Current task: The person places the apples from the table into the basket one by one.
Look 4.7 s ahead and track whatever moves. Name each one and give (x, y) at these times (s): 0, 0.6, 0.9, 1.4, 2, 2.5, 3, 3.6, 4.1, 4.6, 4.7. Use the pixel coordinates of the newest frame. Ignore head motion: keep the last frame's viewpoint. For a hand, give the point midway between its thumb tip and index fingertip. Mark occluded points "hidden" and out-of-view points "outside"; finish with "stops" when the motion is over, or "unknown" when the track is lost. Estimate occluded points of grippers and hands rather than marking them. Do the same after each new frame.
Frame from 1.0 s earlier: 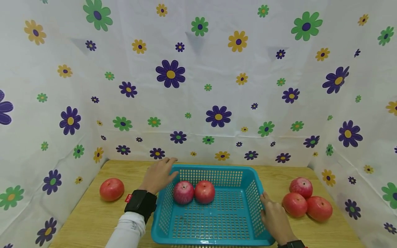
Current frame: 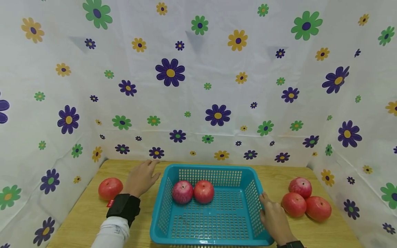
left hand: (156, 165) (147, 165) (142, 165) (135, 166) (126, 170) (119, 177) (116, 182) (119, 182) (118, 185) (120, 188) (120, 188)

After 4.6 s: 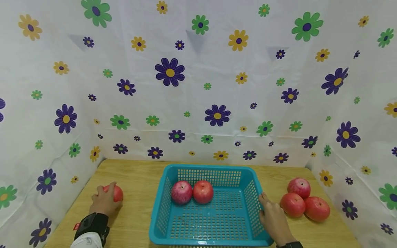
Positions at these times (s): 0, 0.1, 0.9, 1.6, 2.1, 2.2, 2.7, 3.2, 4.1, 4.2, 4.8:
red apple: (112, 195) (113, 195) (120, 182) (125, 177) (129, 173) (130, 173) (136, 169) (141, 167) (150, 162) (152, 161) (161, 160)
left hand: (118, 188) (118, 188) (123, 177) (128, 172) (132, 168) (133, 168) (138, 165) (142, 163) (151, 158) (153, 158) (162, 157)

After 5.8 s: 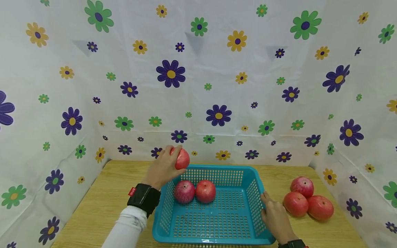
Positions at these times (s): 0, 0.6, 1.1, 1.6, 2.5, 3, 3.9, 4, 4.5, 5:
red apple: (180, 158) (190, 160) (197, 162) (204, 163) (213, 168) (218, 171) (224, 177) (224, 177) (227, 182) (227, 188)
left hand: (179, 156) (189, 157) (196, 160) (203, 160) (211, 166) (216, 170) (220, 175) (221, 175) (223, 179) (223, 185)

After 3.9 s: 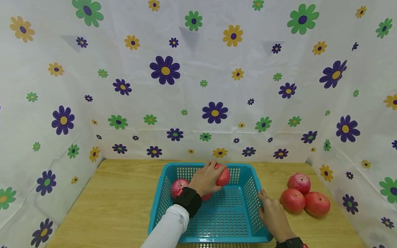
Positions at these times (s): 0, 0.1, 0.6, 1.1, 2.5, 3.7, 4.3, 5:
red apple: (220, 175) (221, 176) (223, 180) (224, 186) (224, 190) stops
left hand: (217, 173) (218, 174) (220, 177) (220, 183) (221, 185) (203, 172) (185, 170) (167, 179)

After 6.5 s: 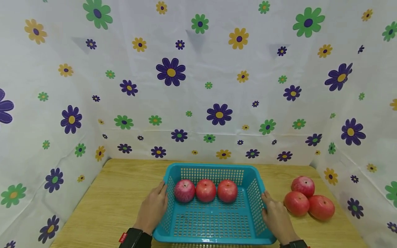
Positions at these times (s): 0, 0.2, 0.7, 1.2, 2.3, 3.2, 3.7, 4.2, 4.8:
right hand: (253, 196) (253, 197) (253, 197) (257, 191) (282, 189) (280, 195) unknown

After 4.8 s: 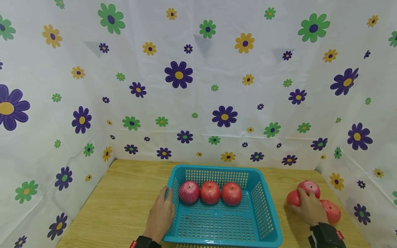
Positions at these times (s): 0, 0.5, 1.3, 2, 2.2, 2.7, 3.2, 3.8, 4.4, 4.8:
red apple: (298, 200) (296, 196) (291, 189) (286, 183) (282, 182) (274, 179) (266, 180) (257, 182) (248, 185) (241, 188)
right hand: (282, 194) (282, 189) (277, 183) (272, 177) (269, 175) (260, 173) (253, 174) (244, 175) (236, 179) (229, 182)

